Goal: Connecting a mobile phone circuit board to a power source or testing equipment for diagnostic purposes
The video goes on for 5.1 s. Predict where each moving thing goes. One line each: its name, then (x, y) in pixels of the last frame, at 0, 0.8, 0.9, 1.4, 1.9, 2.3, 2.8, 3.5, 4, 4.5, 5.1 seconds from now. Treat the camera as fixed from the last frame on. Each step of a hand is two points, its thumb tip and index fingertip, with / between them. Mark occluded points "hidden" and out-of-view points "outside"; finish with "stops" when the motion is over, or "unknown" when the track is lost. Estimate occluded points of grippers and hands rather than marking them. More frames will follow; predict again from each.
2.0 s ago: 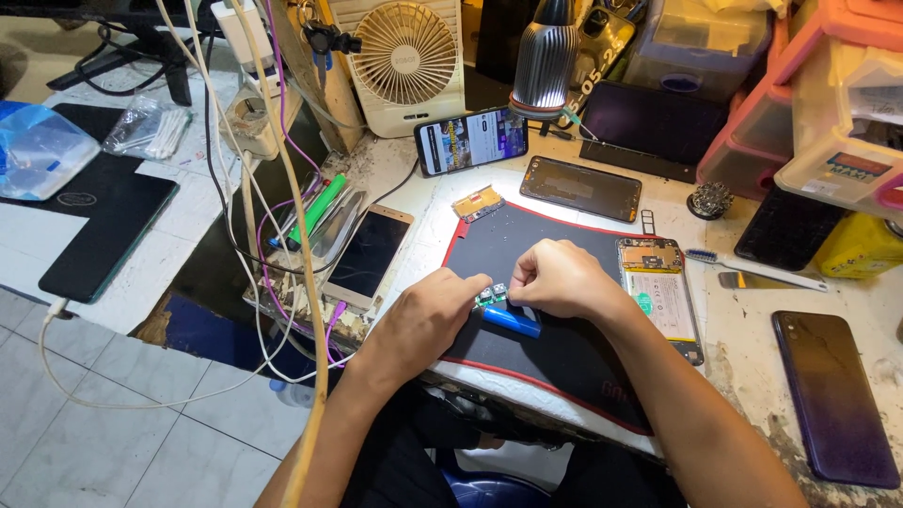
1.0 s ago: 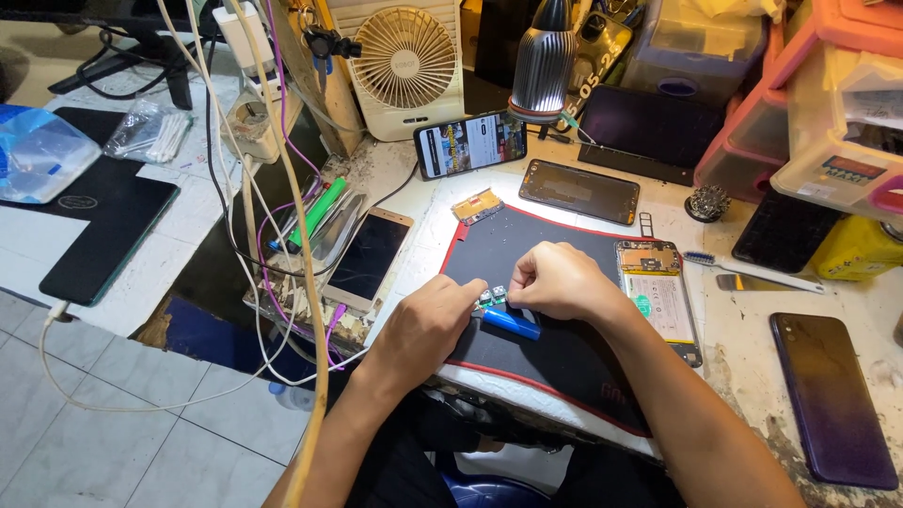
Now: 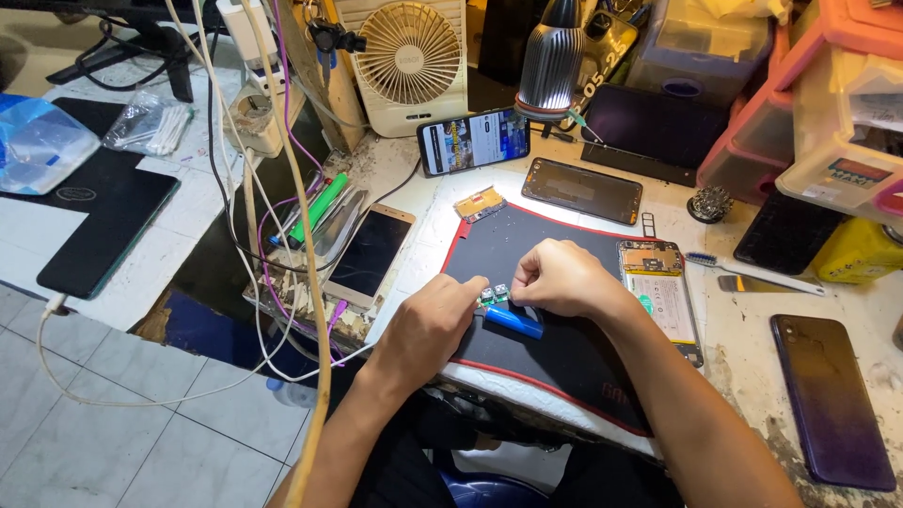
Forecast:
white charging cable: (292, 380) (296, 379) (297, 378) (297, 378) (281, 390) (266, 403) (259, 404) (276, 392) stops
left hand: (482, 297)/(487, 293) (480, 298)/(488, 285) (479, 299)/(489, 286) (475, 299)/(488, 288) (471, 303)/(481, 304) (472, 304)/(466, 326) (458, 304)/(464, 325) (477, 304)/(485, 291) (482, 306)/(486, 302) (481, 306)/(486, 303) (482, 311)/(485, 310)

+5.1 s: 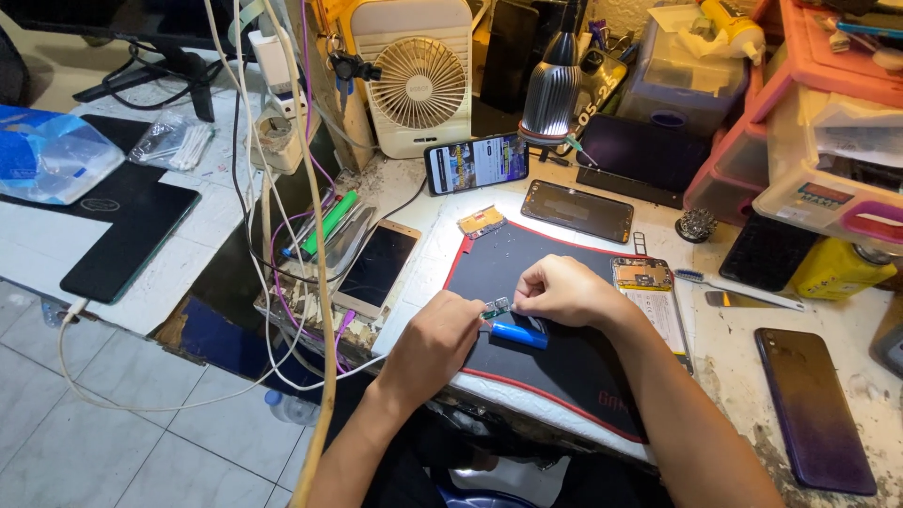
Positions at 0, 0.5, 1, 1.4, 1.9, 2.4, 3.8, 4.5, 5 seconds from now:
small green circuit board: (495, 308) (465, 286) (486, 297) (505, 304) (508, 312) (544, 248) (544, 242) (523, 181) (532, 187)
blue cylindrical battery: (519, 334) (520, 330) (513, 316) stops
white charging cable: (301, 388) (307, 399) (322, 394) (337, 390) (347, 392) (295, 426) (301, 382) hidden hidden
left hand: (486, 319)/(488, 319) (454, 309)/(457, 284) (460, 325)/(471, 301) (478, 329)/(482, 310) (479, 334)/(481, 322) (416, 452)/(415, 444) (517, 252)/(528, 236) (522, 194)/(520, 178) (532, 205)/(524, 191)
right hand: (515, 305)/(526, 316) (536, 278)/(532, 287) (518, 264)/(512, 264) (505, 318)/(499, 302) (520, 329)/(506, 308) (561, 245)/(556, 253) (567, 221)/(551, 257) (589, 229)/(587, 236) (545, 275)/(544, 274)

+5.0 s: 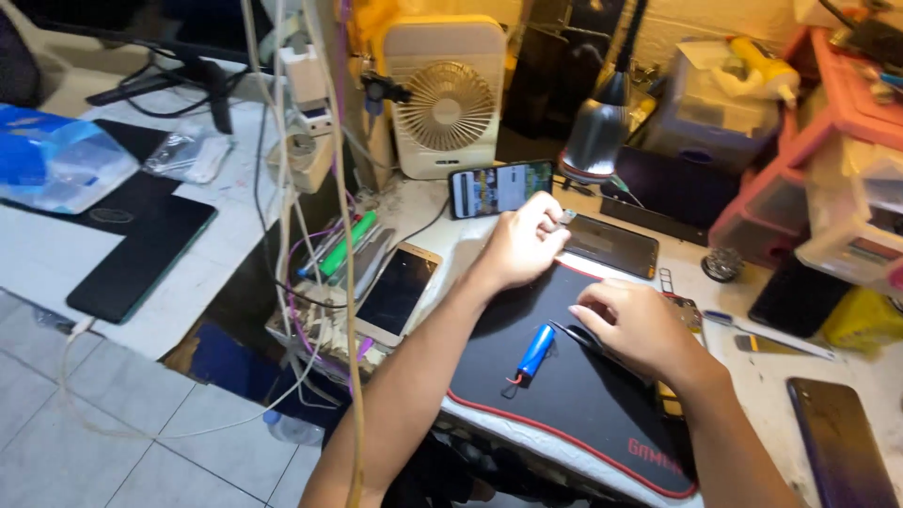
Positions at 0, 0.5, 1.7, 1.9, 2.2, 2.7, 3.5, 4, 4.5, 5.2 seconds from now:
small green circuit board: (564, 217) (555, 222) (560, 215) (561, 213) (558, 226) (567, 245) (578, 238) (580, 245) (583, 246) (586, 240)
slim metal hand tool: hidden hidden (439, 260) (563, 339) (608, 301) (606, 277) (589, 261) (592, 266) (594, 267) hidden
left hand: (563, 236)/(557, 222) (546, 234)/(547, 222) (555, 236)/(552, 223) (564, 228)/(560, 215) (564, 229)/(562, 218) (573, 234)/(574, 236) (583, 231)/(582, 239) (584, 236)/(583, 245) (589, 239)/(587, 246) (591, 236)/(591, 241)
right hand: (578, 311)/(575, 309) (464, 326)/(450, 325) (461, 272)/(474, 261) (584, 317)/(589, 298) (603, 282)/(585, 260) (593, 280)/(588, 266) (595, 261)/(584, 249) (602, 262)/(587, 253) (603, 265)/(592, 251) (607, 260)/(594, 250)

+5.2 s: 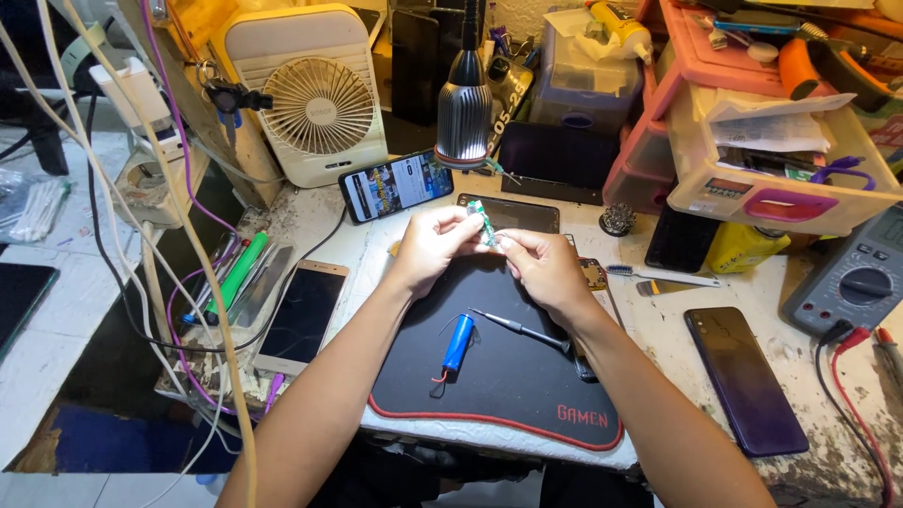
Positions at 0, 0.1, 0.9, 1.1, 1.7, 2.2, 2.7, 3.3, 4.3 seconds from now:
small green circuit board: (483, 223) (482, 224) (485, 231) (484, 228) (485, 231) (484, 229) (484, 229) (485, 230) (482, 243)
left hand: (486, 218)/(488, 222) (489, 220)/(490, 224) (491, 225)/(491, 229) (490, 223)/(491, 228) (491, 223)/(491, 231) (492, 219)/(491, 229) (491, 220)/(490, 229) (490, 221)/(489, 229) (483, 241)/(481, 245)
right hand: (506, 239)/(493, 231) (504, 240)/(494, 228) (504, 246)/(494, 233) (505, 243)/(495, 229) (509, 249)/(495, 235) (505, 248)/(493, 233) (506, 248)/(494, 232) (506, 250)/(495, 234) (505, 261)/(489, 252)

